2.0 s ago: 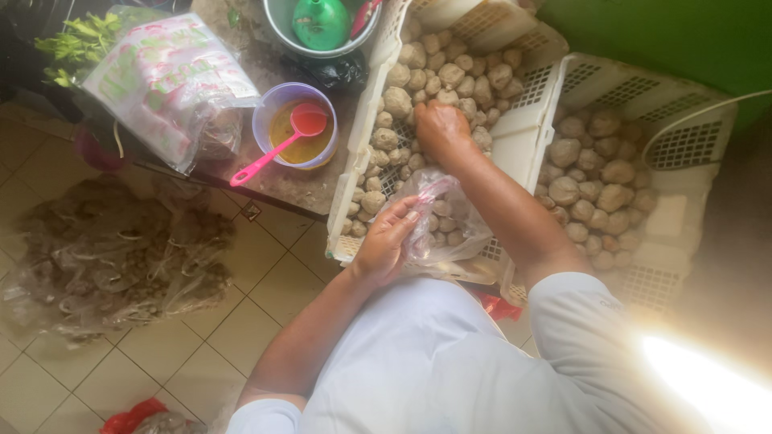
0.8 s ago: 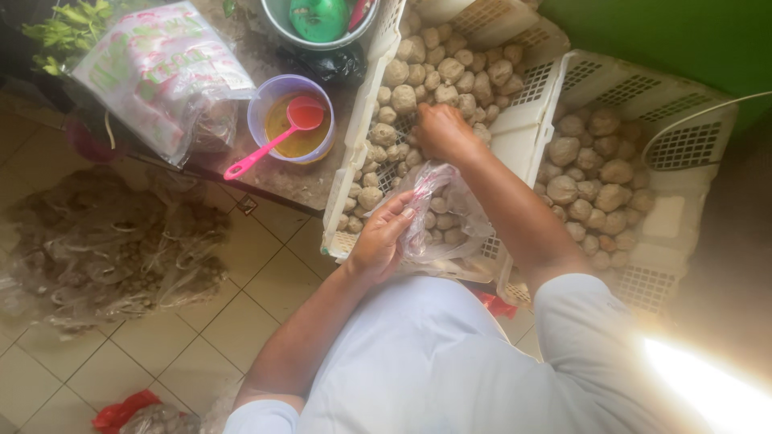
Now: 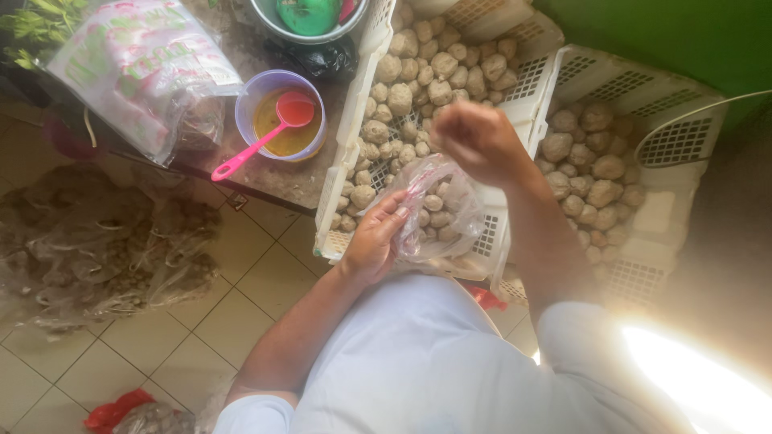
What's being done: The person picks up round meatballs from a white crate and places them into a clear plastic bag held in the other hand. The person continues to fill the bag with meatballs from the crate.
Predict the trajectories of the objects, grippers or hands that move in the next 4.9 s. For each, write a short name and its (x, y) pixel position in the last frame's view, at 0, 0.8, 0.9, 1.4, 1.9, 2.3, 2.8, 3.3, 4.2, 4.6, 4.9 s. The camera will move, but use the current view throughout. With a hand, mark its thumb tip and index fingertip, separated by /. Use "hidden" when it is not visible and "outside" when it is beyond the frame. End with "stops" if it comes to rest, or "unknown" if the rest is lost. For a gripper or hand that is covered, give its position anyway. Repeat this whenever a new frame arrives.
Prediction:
clear plastic bag: (437, 211) (432, 213) (432, 212) (433, 218) (431, 211) (436, 216) (432, 208) (453, 213) (438, 219) stops
left hand: (405, 210)/(418, 193) (403, 210)/(415, 187) (404, 211)/(416, 188) (405, 216)/(418, 194) (403, 210)/(414, 183) (404, 213)/(417, 189) (401, 213)/(408, 180) (416, 221)/(419, 181) (414, 222)/(424, 212) (405, 214)/(419, 196) (405, 212)/(417, 193)
right hand: (431, 137)/(434, 137) (455, 220)/(443, 208) (452, 223)/(437, 207) (397, 109)/(391, 105) (450, 205)/(435, 197) (379, 107)/(380, 85) (446, 222)/(426, 206) (486, 220)/(471, 201) (368, 69)/(365, 59) (458, 234)/(445, 220) (426, 106)/(429, 100)

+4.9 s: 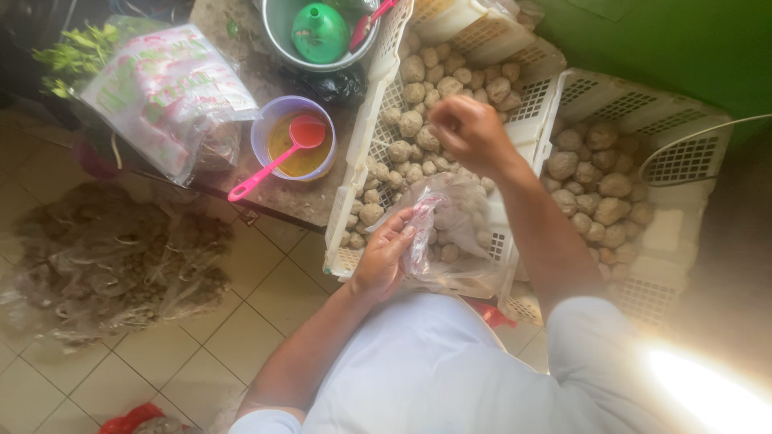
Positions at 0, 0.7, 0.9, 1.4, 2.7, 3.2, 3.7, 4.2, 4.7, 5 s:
left hand: (412, 230)/(424, 211) (410, 233)/(418, 205) (414, 236)/(424, 207) (425, 244)/(434, 216) (427, 244)/(430, 210) (425, 240)/(425, 224) (412, 228)/(413, 222) stops
right hand: (433, 128)/(435, 122) (462, 218)/(447, 224) (444, 226)/(430, 213) (480, 175)/(475, 175) (468, 139)/(469, 138) (446, 91)/(443, 76) (445, 131)/(445, 129) (391, 69)/(389, 44) (468, 256)/(459, 248) (444, 126)/(443, 119)

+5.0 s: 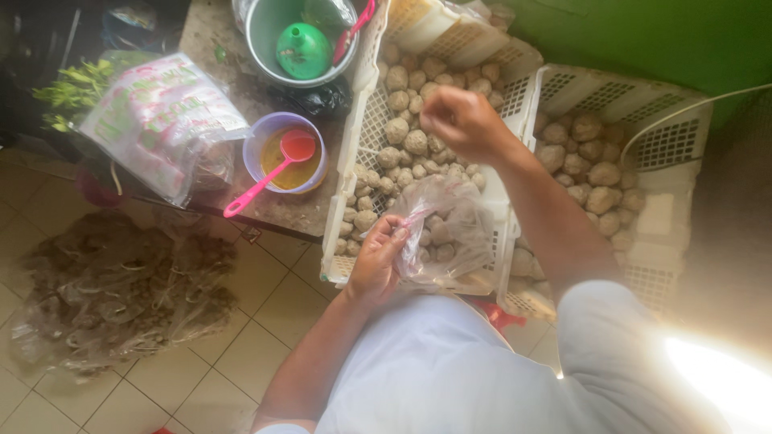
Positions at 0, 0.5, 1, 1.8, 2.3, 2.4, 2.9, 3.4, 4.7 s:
left hand: (404, 231)/(406, 226) (398, 230)/(403, 224) (402, 228)/(405, 223) (404, 230)/(409, 225) (408, 233)/(413, 229) (408, 235)/(413, 230) (408, 236)/(413, 232) (409, 237)/(413, 233) (412, 233)/(425, 221)
right hand: (426, 126)/(424, 120) (385, 82)/(385, 68) (431, 164)/(428, 162) (450, 129)/(440, 113) (486, 132)/(487, 122) (484, 110)/(489, 92) (422, 80)/(429, 64) (433, 49)/(429, 34) (457, 190)/(456, 193)

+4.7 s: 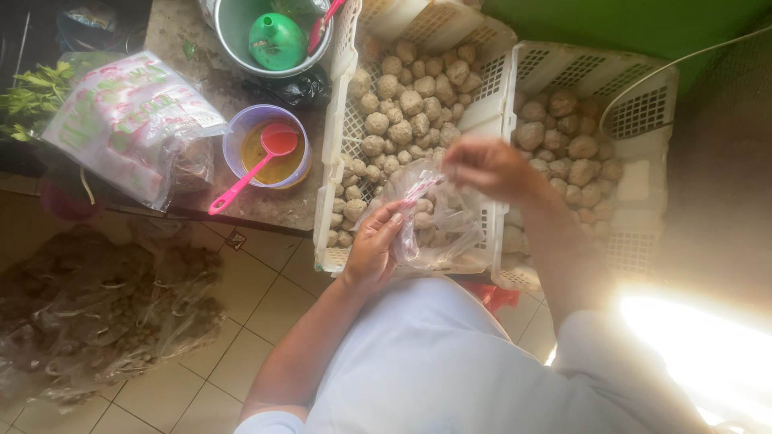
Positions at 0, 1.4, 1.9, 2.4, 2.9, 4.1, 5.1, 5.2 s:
clear plastic bag: (433, 216) (443, 210) (436, 208) (436, 208) (430, 207) (458, 138) (449, 132) (449, 130)
left hand: (400, 217)/(412, 204) (435, 249)/(437, 219) (412, 227)/(421, 213) (401, 223)/(407, 206) (396, 221)/(406, 198) (415, 142)/(416, 134) (409, 129)/(420, 127) (409, 129)/(421, 127)
right hand: (442, 169)/(441, 173) (508, 247)/(501, 241) (421, 85)/(411, 78) (404, 95)/(406, 79) (442, 212)/(424, 209) (503, 127)/(532, 129) (449, 171)/(445, 148) (449, 156)/(446, 135)

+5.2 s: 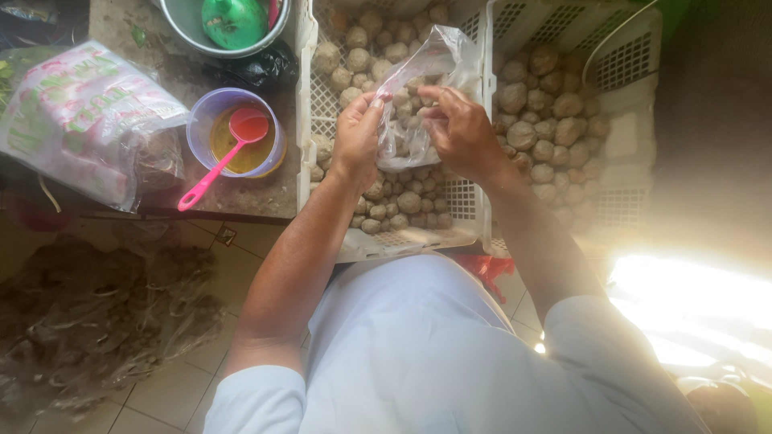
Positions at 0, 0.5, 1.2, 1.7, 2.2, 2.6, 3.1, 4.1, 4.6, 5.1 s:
right hand: (424, 124)/(419, 102) (415, 223)/(416, 192) (418, 113)/(412, 88) (425, 185)/(421, 181) (416, 162)/(406, 164) (434, 140)/(436, 132) (436, 205)/(433, 195) (421, 190)/(421, 186) (378, 221)/(371, 214) (405, 193)/(394, 180)

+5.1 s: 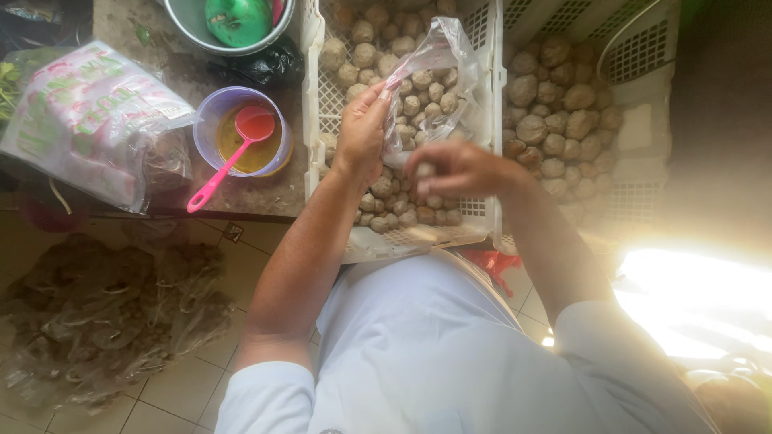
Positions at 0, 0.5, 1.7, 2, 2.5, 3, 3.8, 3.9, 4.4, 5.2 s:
right hand: (415, 191)/(403, 178) (382, 217)/(366, 200) (376, 220)/(365, 209) (366, 228)/(368, 215) (427, 124)/(429, 116) (390, 198)/(374, 172) (417, 173)/(410, 157) (416, 201)/(395, 181) (390, 203)/(394, 191) (415, 206)/(412, 202)

